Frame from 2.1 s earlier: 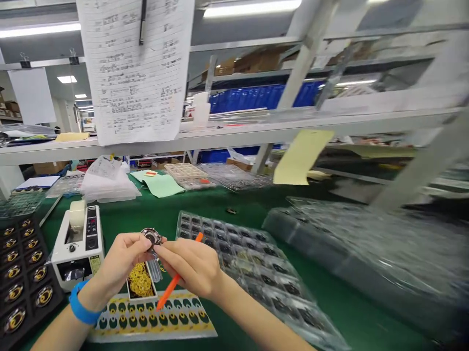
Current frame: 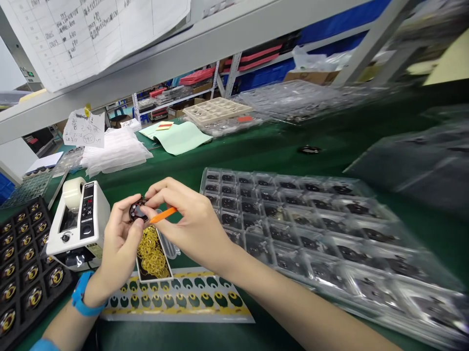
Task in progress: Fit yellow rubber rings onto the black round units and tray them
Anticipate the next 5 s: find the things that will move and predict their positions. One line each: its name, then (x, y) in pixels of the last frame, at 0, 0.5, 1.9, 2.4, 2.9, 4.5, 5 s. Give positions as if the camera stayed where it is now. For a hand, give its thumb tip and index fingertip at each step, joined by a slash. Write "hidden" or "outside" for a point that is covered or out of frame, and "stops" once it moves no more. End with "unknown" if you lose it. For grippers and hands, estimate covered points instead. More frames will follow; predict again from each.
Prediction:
orange plastic stick: (166, 214) (158, 226) (171, 271) (171, 238) (171, 239) (170, 220) (163, 209)
black round unit: (139, 211) (133, 214) (130, 215) (135, 213) (138, 219) (134, 211) (140, 215)
left hand: (143, 219)/(141, 199) (139, 215)/(135, 205) (136, 215)/(128, 218) (142, 218)/(142, 206) (139, 224)/(144, 208) (141, 211)/(138, 217) (135, 214)/(144, 205)
right hand: (147, 207)/(150, 216) (143, 211)/(144, 220) (141, 239)/(135, 242) (149, 215)/(141, 216) (147, 218)/(142, 217) (142, 209)/(157, 222) (134, 206)/(153, 222)

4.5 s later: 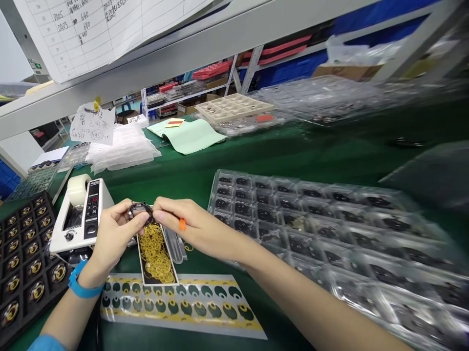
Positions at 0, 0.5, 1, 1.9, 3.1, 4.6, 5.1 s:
orange plastic stick: (182, 224) (174, 212) (177, 206) (184, 195) (182, 205) hidden (210, 158)
black round unit: (141, 212) (148, 217) (151, 215) (159, 212) (160, 218) (2, 268) hidden
left hand: (149, 212)/(145, 219) (142, 214)/(151, 205) (83, 267)/(99, 272) (149, 213)/(146, 236) (151, 218)/(148, 236) (12, 264)/(11, 252) unknown

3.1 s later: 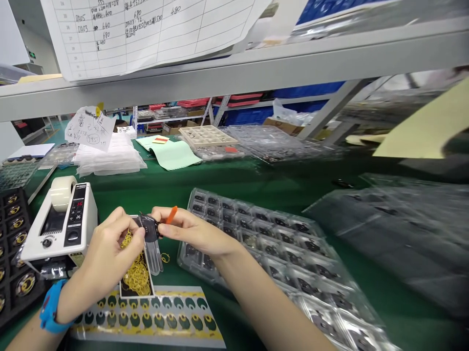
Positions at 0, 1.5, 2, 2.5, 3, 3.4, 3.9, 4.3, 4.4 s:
orange plastic stick: (171, 217) hidden (194, 176) (243, 190) (212, 224) (206, 230) (208, 222) (182, 247) (193, 239)
black round unit: (148, 228) outside hidden hidden hidden hidden hidden hidden hidden
black round unit: hidden hidden hidden (49, 236) (129, 206) (132, 211) (139, 211) (134, 209) (135, 209)
yellow ring: hidden hidden hidden hidden (128, 206) (131, 210) (138, 212) (133, 210) (134, 210)
left hand: (139, 227)/(134, 245) outside unknown

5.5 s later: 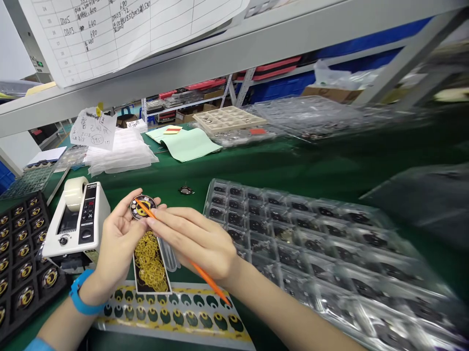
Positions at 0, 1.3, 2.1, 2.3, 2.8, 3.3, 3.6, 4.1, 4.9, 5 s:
orange plastic stick: (185, 253) (173, 231) (185, 194) (150, 230) (335, 196) (323, 221) (317, 234) (185, 203) stops
black round unit: (143, 208) (149, 215) (126, 195) (119, 194) (113, 191) (144, 204) (153, 209) (146, 206) (159, 211) (159, 211)
yellow ring: (142, 210) (148, 216) (155, 209) (143, 223) hidden hidden hidden hidden hidden hidden
small grey disc: hidden hidden hidden hidden hidden hidden (273, 229) (157, 207) (159, 212) (159, 213)
left hand: (155, 214)/(143, 189) (162, 222)/(157, 200) (134, 204)/(130, 184) (129, 202)/(123, 181) (124, 196)/(119, 175) (149, 213)/(148, 191) (157, 215)/(158, 195) (161, 214)/(158, 218) (163, 222)/(166, 197) (163, 222)/(167, 198)
right hand: (160, 230)/(146, 225) (162, 212)/(156, 218) (160, 208)/(163, 215) (156, 232)/(161, 235) (303, 201)/(295, 207) unknown

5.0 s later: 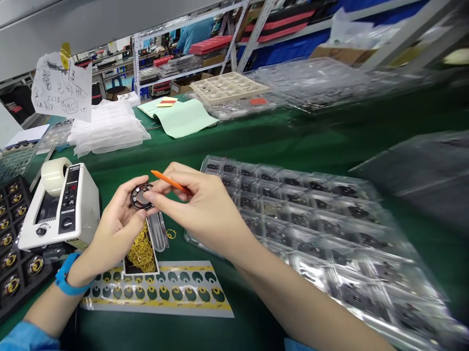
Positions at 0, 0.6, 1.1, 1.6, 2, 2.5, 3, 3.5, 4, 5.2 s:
orange plastic stick: (172, 182) (161, 189) (157, 185) (157, 176) (159, 189) (142, 223) (171, 230) (170, 233) (165, 233) (169, 204)
black round unit: (143, 196) (140, 201) (139, 199) (141, 196) (135, 194) (139, 207) (131, 206) (135, 210) (134, 209) (128, 209)
left hand: (148, 208)/(152, 181) (144, 202)/(147, 188) (139, 199)/(140, 188) (146, 194)/(139, 187) (139, 192)/(133, 193) (143, 209)/(137, 212) (140, 202)/(119, 205) (139, 213)/(142, 192) (137, 212)/(140, 193) (140, 211)/(134, 212)
right hand: (149, 192)/(152, 202) (149, 194)/(155, 206) (146, 193)/(159, 200) (144, 191)/(151, 193) (143, 193)/(145, 198) (151, 204)/(145, 207) (145, 202)/(141, 205) (148, 203)/(142, 208) (147, 204)/(140, 206) (137, 209)/(158, 224)

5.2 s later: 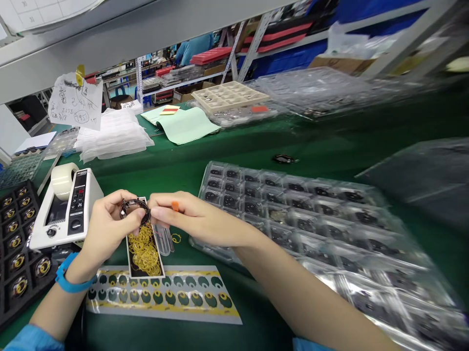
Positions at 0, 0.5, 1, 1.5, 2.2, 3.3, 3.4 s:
orange plastic stick: (175, 206) (173, 189) (180, 189) (203, 186) (208, 179) (199, 200) (198, 202)
black round unit: (136, 211) (137, 199) (149, 197) (172, 176) (162, 204) (158, 223) (158, 222)
left hand: (147, 213)/(141, 214) (142, 200)/(147, 200) (129, 237)/(132, 220) (55, 258)/(65, 264) (140, 218)/(128, 248) (149, 225)/(138, 243) (149, 223)/(139, 243)
right hand: (145, 210)/(164, 226) (145, 195)/(165, 219) (152, 193)/(181, 212) (173, 170)/(197, 194) (177, 202)/(181, 208) (174, 228)/(180, 229) (172, 228)/(180, 230)

